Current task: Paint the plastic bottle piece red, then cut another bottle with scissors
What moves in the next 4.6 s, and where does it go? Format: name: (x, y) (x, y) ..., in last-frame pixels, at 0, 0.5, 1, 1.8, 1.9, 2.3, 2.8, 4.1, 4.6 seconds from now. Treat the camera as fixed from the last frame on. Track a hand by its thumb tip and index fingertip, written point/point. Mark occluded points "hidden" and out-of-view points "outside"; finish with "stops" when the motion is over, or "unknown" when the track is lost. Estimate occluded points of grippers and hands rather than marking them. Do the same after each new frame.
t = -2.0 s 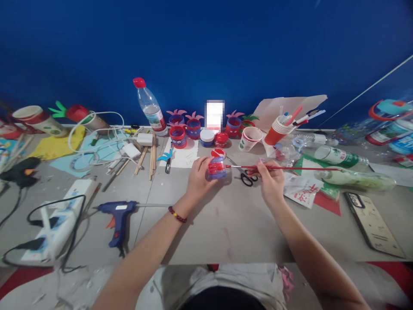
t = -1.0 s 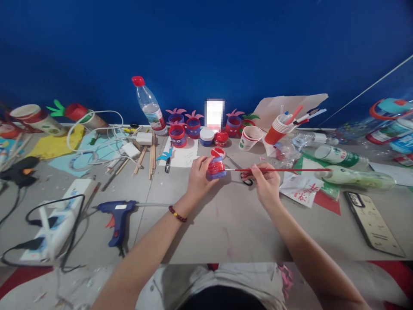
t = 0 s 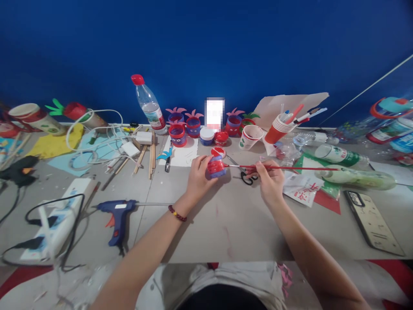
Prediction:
left hand: (215, 174)/(213, 157) (217, 175)/(216, 159) (218, 175)/(216, 159) (216, 175)/(218, 160) (217, 175)/(219, 160) (220, 175)/(220, 161) (218, 177)/(217, 159) stops

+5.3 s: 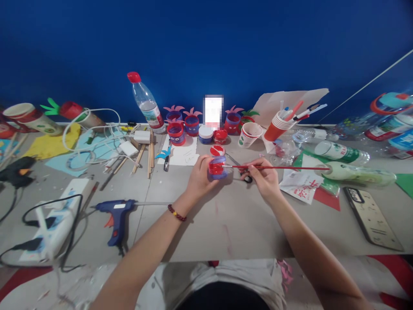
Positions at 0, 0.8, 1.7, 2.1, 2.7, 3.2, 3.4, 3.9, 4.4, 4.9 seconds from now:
right hand: (250, 165)/(249, 167) (258, 160)/(258, 161) (259, 159)/(254, 163) (253, 161)/(249, 165) (251, 163)/(247, 168) (256, 160)/(252, 164) (257, 160)/(253, 164) (252, 162)/(249, 165) (252, 164)/(250, 165) (250, 164)/(248, 166)

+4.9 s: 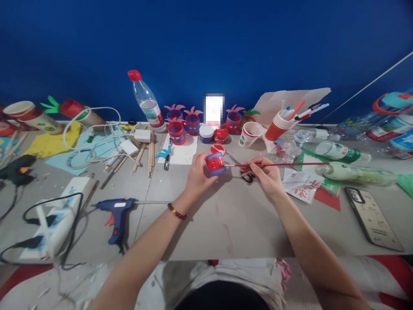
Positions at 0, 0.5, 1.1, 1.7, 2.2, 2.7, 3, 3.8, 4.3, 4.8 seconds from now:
right hand: (251, 163)/(249, 166) (256, 162)/(251, 164) (257, 160)/(252, 163) (259, 158)/(254, 162) (254, 160)/(249, 164) (258, 159)/(253, 163) (263, 156)/(257, 161) (258, 158)/(253, 162) (264, 156)/(260, 160) (258, 159)/(253, 163)

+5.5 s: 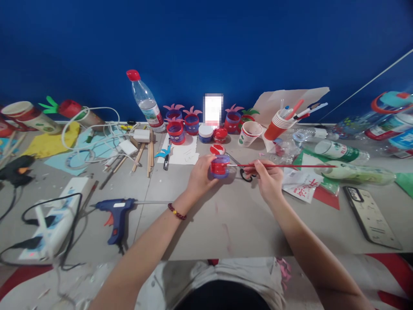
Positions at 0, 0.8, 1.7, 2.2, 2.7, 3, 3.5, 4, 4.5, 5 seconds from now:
long red paintbrush: (276, 165) (274, 163) (267, 164) (271, 164) (272, 162) (269, 164) (272, 162) (267, 166) (269, 164) (273, 162)
left hand: (219, 175)/(219, 158) (215, 174)/(214, 153) (222, 172)/(216, 157) (221, 171)/(215, 156) (219, 172)/(215, 156) (220, 173)/(217, 158) (217, 172)/(213, 156) stops

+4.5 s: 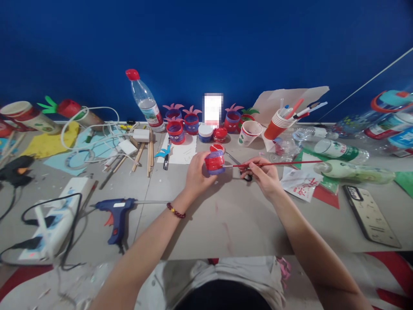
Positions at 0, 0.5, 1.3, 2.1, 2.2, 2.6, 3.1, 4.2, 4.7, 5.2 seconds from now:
right hand: (250, 163)/(246, 166) (254, 161)/(251, 163) (251, 162)/(246, 166) (251, 161)/(246, 166) (250, 162)/(245, 166) (258, 157)/(253, 161) (252, 161)/(247, 165) stops

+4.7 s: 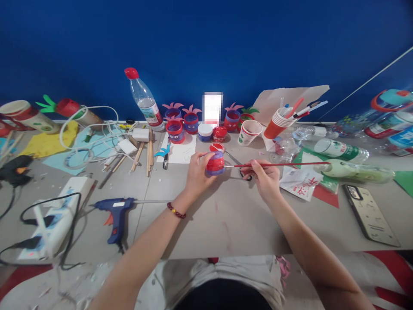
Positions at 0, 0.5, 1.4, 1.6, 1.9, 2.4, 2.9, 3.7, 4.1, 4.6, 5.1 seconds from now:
long red paintbrush: (272, 164) (274, 163) (275, 169) (275, 167) (280, 165) (273, 164) (275, 163) (275, 163) (278, 161) (272, 167) (274, 167)
right hand: (254, 160)/(248, 165) (251, 159)/(247, 165) (246, 165)/(241, 169) (249, 163)/(244, 168) (257, 158)/(251, 163) (255, 159)/(250, 163) (260, 157)/(254, 161) (255, 158)/(249, 162) (260, 154)/(255, 158) (249, 163)/(246, 164) (249, 164)/(245, 166)

